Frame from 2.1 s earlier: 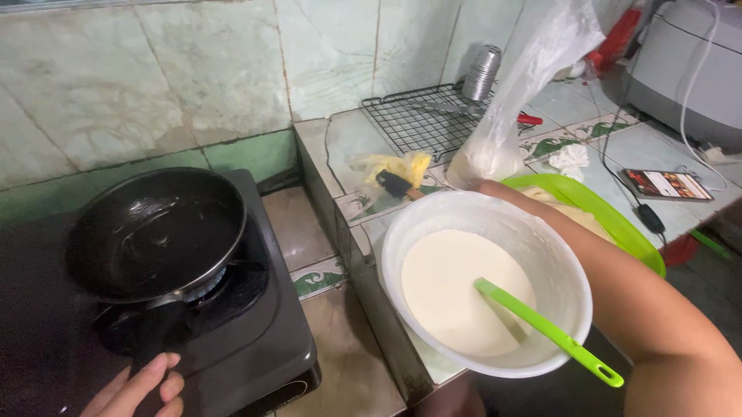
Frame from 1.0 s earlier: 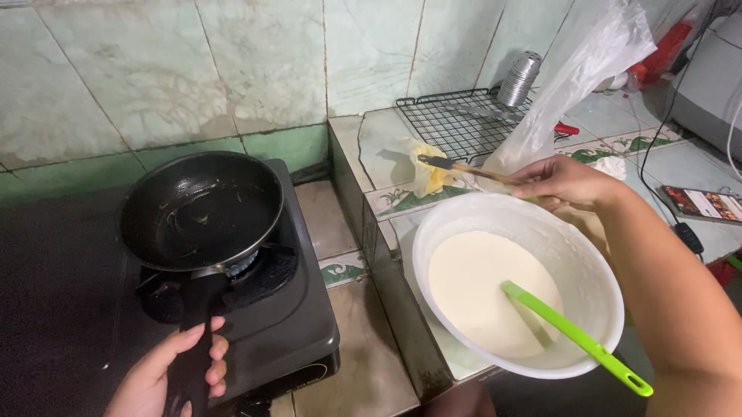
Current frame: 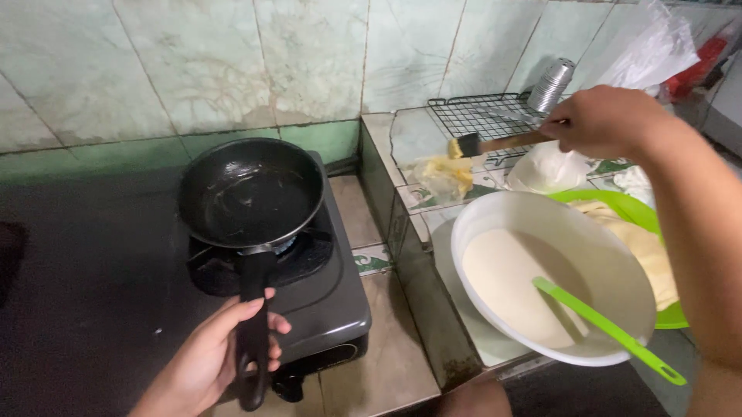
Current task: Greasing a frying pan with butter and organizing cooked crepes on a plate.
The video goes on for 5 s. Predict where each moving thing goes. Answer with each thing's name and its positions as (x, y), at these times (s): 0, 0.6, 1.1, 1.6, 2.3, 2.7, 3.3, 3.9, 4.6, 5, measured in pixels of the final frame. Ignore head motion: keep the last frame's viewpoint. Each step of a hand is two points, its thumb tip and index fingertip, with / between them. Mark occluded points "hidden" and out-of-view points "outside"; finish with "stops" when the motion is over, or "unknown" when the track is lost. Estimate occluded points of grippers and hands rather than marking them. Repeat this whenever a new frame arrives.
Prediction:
wooden-handled black silicone brush: (508, 141) (308, 190) (265, 196) (296, 182) (301, 196) (264, 178) (267, 218) (308, 185) (286, 178) (281, 211)
black frying pan: (252, 195) (241, 196) stops
right hand: (554, 134)/(553, 138) (364, 196)/(339, 183) (313, 219)/(307, 213) (340, 200)/(329, 195) (342, 191)/(332, 195) (308, 192)/(298, 190) (291, 205)/(308, 203) (344, 187)/(333, 189) (329, 188)/(312, 188) (318, 206)/(318, 212)

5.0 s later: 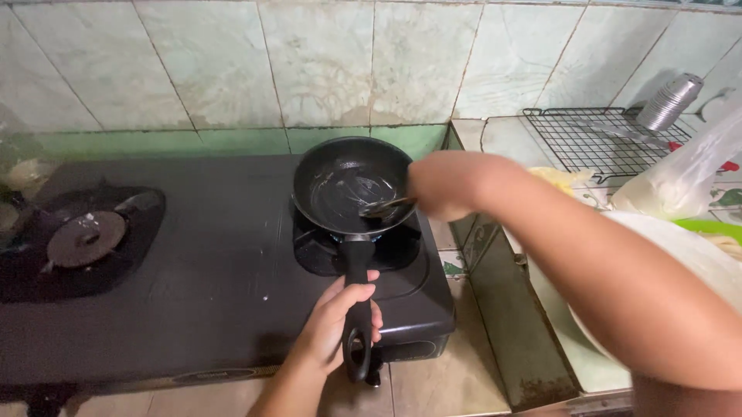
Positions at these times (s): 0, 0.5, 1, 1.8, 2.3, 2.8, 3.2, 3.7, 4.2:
wooden-handled black silicone brush: (397, 204) (383, 180) (407, 197) (375, 182) (397, 211) (367, 213) (357, 184) (360, 192) (409, 204)
right hand: (434, 203)/(430, 209) (417, 185)/(418, 188) (442, 198)/(438, 201) (416, 198)/(397, 194) (436, 209)/(423, 214) (413, 217)/(384, 217) (405, 203)/(395, 204) (410, 202)/(385, 200) (446, 195)/(445, 197)

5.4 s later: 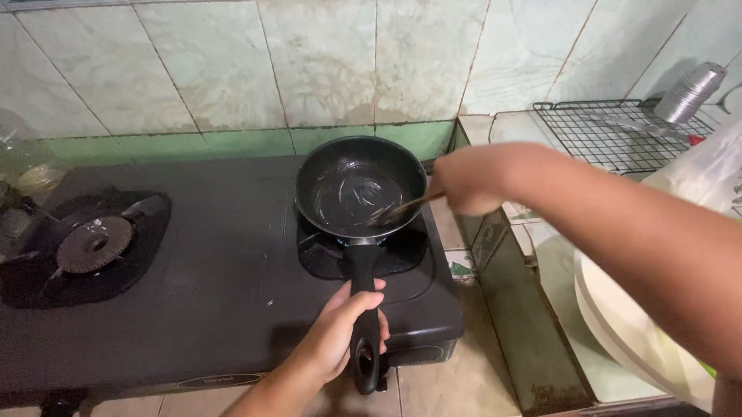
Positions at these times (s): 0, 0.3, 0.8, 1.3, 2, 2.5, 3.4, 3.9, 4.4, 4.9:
wooden-handled black silicone brush: (415, 203) (378, 188) (393, 180) (381, 177) (349, 204) (413, 178) (371, 190) (408, 179) (408, 174) (403, 170)
right hand: (454, 198)/(425, 203) (431, 203)/(411, 195) (437, 196)/(421, 196) (420, 209)/(406, 199) (395, 231)/(375, 211) (446, 179)/(447, 178) (412, 210)/(407, 211) (447, 192)/(431, 195) (454, 187)/(436, 187) (443, 186)/(428, 187)

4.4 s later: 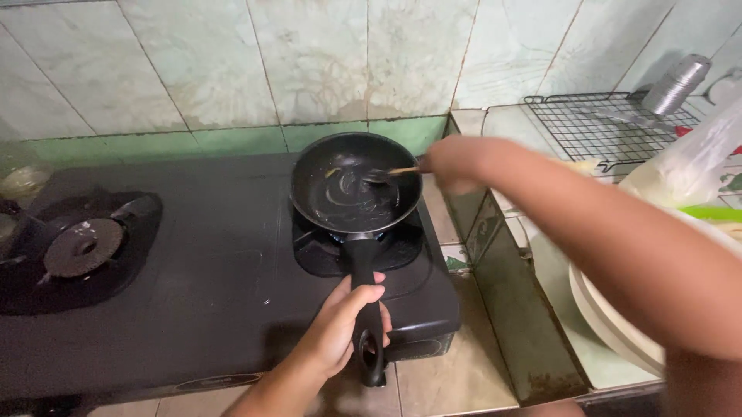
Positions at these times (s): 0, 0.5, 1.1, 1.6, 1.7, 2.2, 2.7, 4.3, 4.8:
wooden-handled black silicone brush: (402, 171) (397, 167) (431, 179) (448, 177) (453, 184) (462, 183) (484, 164) (554, 190) (554, 190)
black frying pan: (356, 185) (356, 184) (358, 184) (367, 190) (367, 189) (378, 183) (398, 177) (424, 177) (424, 177)
green plastic plate: (716, 217) (716, 217) (716, 217) (716, 217) (716, 217) (716, 217) (716, 217) (716, 217) outside
left hand: (373, 286)/(383, 278) (374, 286)/(382, 278) (371, 289)/(382, 279) (371, 287)/(380, 280) (369, 288)/(378, 280) (349, 279)/(376, 279) (336, 274)/(376, 279) unknown
right hand: (448, 183)/(430, 184) (438, 183)/(422, 183) (476, 173)/(462, 179) (491, 182)/(477, 178) (499, 184)/(482, 183) (513, 185)/(494, 184) (549, 170)/(528, 175) outside outside

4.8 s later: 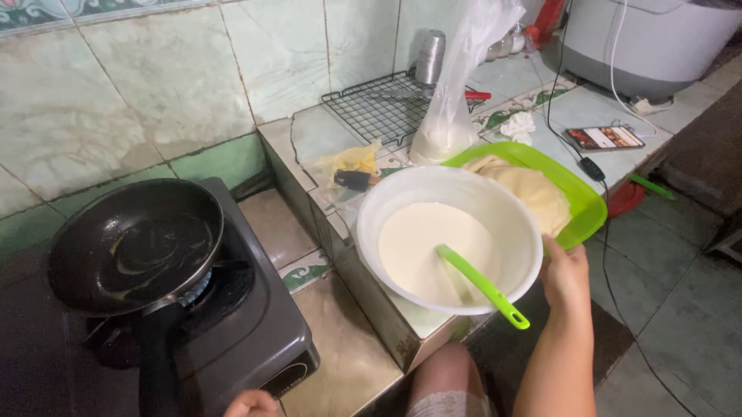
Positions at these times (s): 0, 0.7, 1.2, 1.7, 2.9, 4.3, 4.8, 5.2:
green plastic plate: (533, 195) (610, 171) (531, 212) outside outside outside stops
stack of cooked crepes: (526, 195) (606, 168) (545, 191) outside outside outside stops
right hand: (549, 232)/(542, 226) (649, 215)/(668, 188) (683, 254)/(655, 219) outside/(186, 410) outside outside outside outside

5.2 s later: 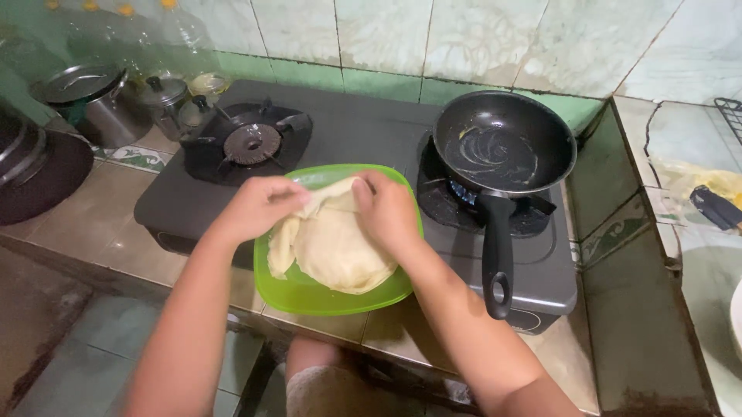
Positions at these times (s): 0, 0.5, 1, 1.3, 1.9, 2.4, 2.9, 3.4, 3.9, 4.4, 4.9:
stack of cooked crepes: (344, 243) (344, 243) (344, 243) (344, 243) (344, 243) (344, 243) (352, 238) (327, 239) (321, 243) stops
torn crepe: (329, 195) (326, 158) (292, 156) (283, 166) (291, 176) (297, 188) (299, 188) (349, 173) stops
left hand: (306, 201)/(310, 197) (299, 131)/(300, 133) (263, 119)/(264, 121) (252, 125)/(253, 129) (262, 154)/(262, 152) (279, 206)/(271, 197) (307, 307)/(262, 287) (263, 264)/(245, 244) (285, 242)/(267, 224) (302, 230)/(301, 232) (308, 238)/(295, 230)
right hand: (356, 183)/(357, 178) (354, 151)/(356, 150) (321, 147)/(320, 138) (310, 151)/(308, 148) (317, 157)/(313, 153) (334, 173)/(315, 147) (417, 280)/(414, 245) (373, 343)/(353, 304) (348, 234)/(372, 225) (344, 221)/(365, 226) (336, 219)/(365, 219)

